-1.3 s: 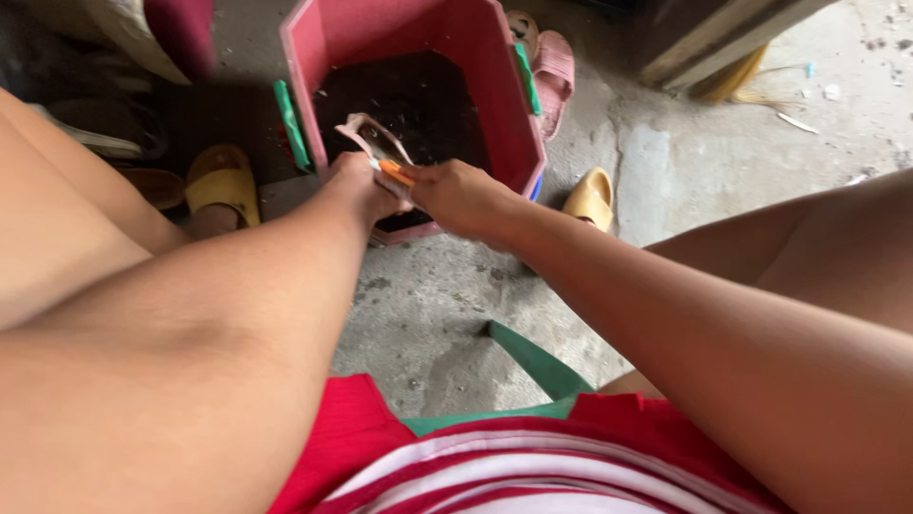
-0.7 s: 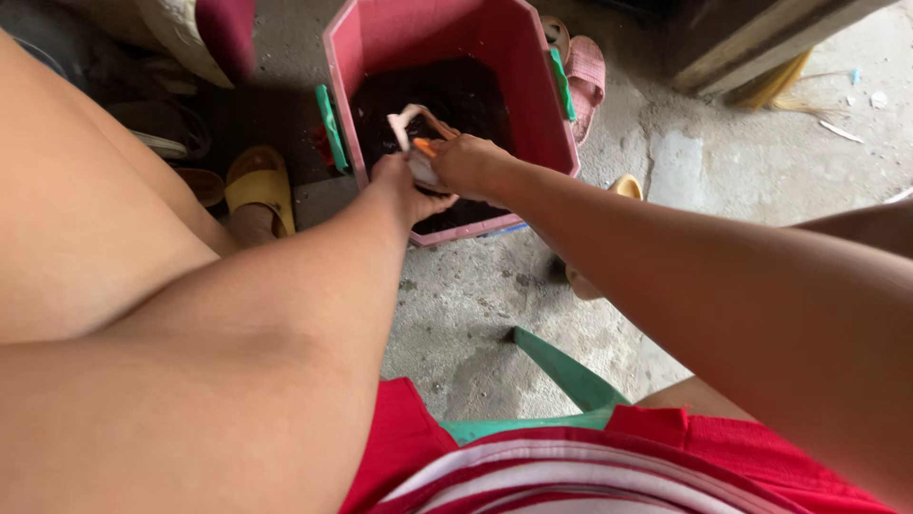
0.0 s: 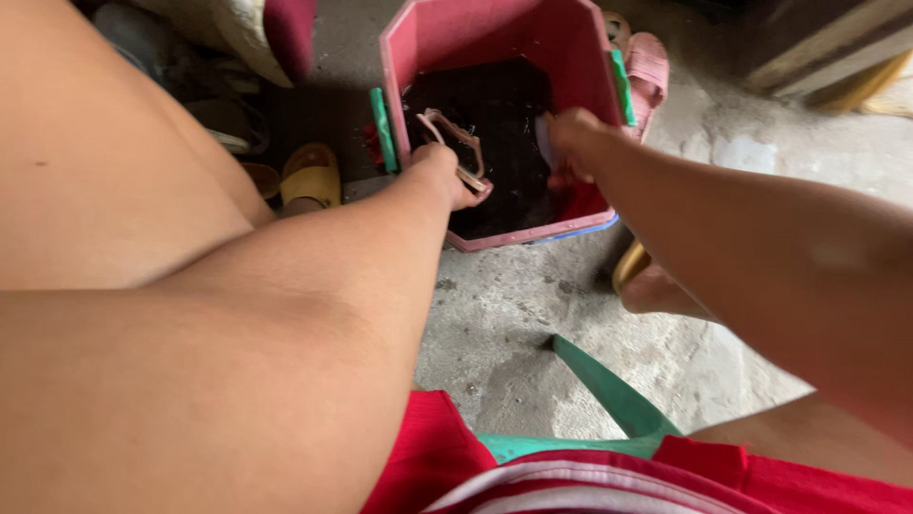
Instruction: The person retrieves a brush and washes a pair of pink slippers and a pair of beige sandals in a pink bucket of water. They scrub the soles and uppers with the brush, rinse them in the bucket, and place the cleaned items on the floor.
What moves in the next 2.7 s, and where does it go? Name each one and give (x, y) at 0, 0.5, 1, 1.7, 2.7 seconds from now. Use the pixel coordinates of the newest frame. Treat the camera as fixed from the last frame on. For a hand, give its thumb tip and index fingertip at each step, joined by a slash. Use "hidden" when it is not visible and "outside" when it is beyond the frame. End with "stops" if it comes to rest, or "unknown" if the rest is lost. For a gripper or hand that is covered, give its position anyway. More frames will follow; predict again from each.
beige strappy sandal: (454, 153) (454, 148) (484, 151) (471, 141) (488, 193)
orange scrub brush: (545, 140) (479, 169) (483, 130) (565, 111) (493, 143)
left hand: (435, 154)/(455, 154) (440, 159)/(468, 161) (475, 140)/(491, 144) (461, 93)/(469, 129) (509, 192)/(514, 191)
right hand: (554, 110)/(548, 128) (497, 197)/(517, 184) (494, 166)/(495, 140) (573, 104)/(554, 94) (497, 150)/(482, 136)

